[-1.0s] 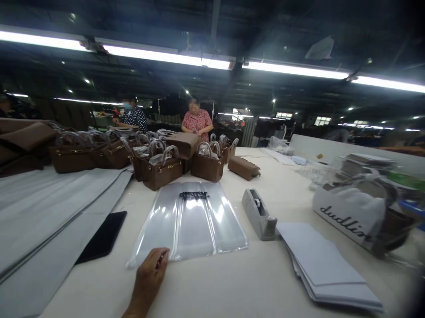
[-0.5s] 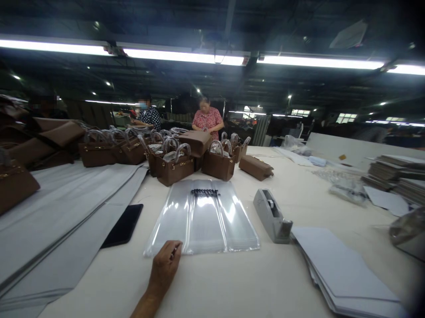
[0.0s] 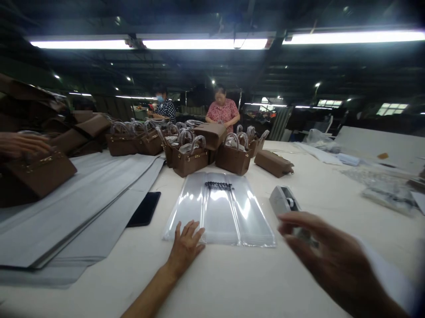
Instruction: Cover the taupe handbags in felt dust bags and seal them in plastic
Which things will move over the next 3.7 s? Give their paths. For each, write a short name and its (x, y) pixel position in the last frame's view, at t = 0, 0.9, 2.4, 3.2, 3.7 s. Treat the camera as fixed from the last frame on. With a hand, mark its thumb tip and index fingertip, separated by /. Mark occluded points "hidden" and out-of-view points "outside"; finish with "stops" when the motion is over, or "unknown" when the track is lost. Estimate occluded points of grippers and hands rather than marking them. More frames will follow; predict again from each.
left hand: (202, 242)/(204, 230) (206, 239)/(209, 227) (207, 231)/(210, 229) (216, 238)/(213, 222) (198, 232)/(199, 218)
right hand: (287, 244)/(280, 223) (241, 236)/(236, 236) (243, 234)/(242, 240) (247, 223)/(239, 217) (255, 229)/(243, 219)

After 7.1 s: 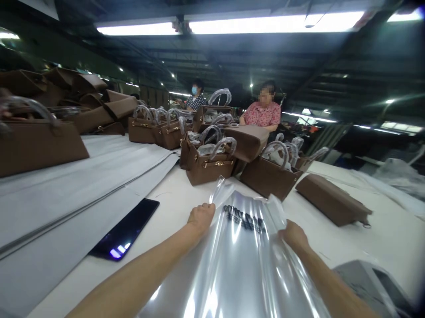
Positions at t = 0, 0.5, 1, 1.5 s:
clear plastic bags with black print: (236, 261) (237, 257) (246, 246) (242, 245)
left hand: (210, 214)/(210, 210) (201, 206)/(204, 201) (218, 193)/(214, 189) (219, 201)/(219, 187)
right hand: (283, 232)/(282, 230) (288, 231)/(285, 228) (289, 219)/(290, 218) (273, 214)/(282, 202)

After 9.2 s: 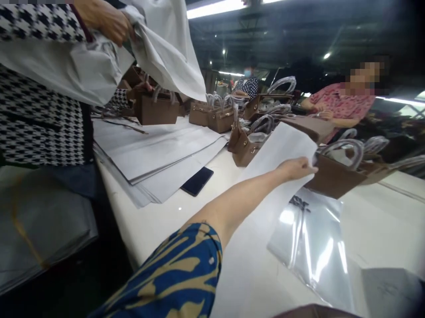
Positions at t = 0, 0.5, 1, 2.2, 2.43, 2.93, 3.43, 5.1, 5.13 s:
white foam wrapping sheet: (266, 216) (218, 263) (221, 229) (268, 180) (272, 176) (256, 161) (255, 190) (222, 256) (224, 254)
taupe handbag with wrapped handles: hidden hidden (223, 286) (213, 250) (213, 250) (213, 250) (213, 250) (217, 266) (217, 265)
left hand: (319, 169)/(310, 170) outside/(187, 309) (167, 271)/(169, 274) (157, 230)/(164, 233) (197, 157)/(202, 157) (248, 164)/(252, 142) (207, 184)/(210, 171) outside/(168, 317) outside/(169, 311)

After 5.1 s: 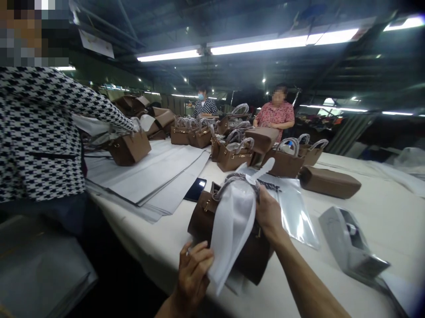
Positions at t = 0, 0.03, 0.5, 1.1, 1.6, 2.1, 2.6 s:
white foam wrapping sheet: (234, 221) (234, 220) (240, 194) (258, 183) (264, 181) (269, 208) (254, 217)
taupe handbag with wrapped handles: (231, 237) (231, 236) (231, 230) (249, 235) (245, 229) (247, 224) (241, 227)
left hand: (206, 277)/(212, 265) (209, 274)/(212, 261) (210, 250)/(215, 251) (246, 234)/(246, 233) (272, 182)/(267, 177) (287, 224)/(282, 225) (269, 237)/(273, 235)
right hand: (255, 197)/(254, 194) (255, 196)/(254, 194) (255, 189)/(257, 187) (269, 202)/(268, 193) (268, 251)/(262, 243) (269, 246)/(261, 245) (285, 253)/(283, 253)

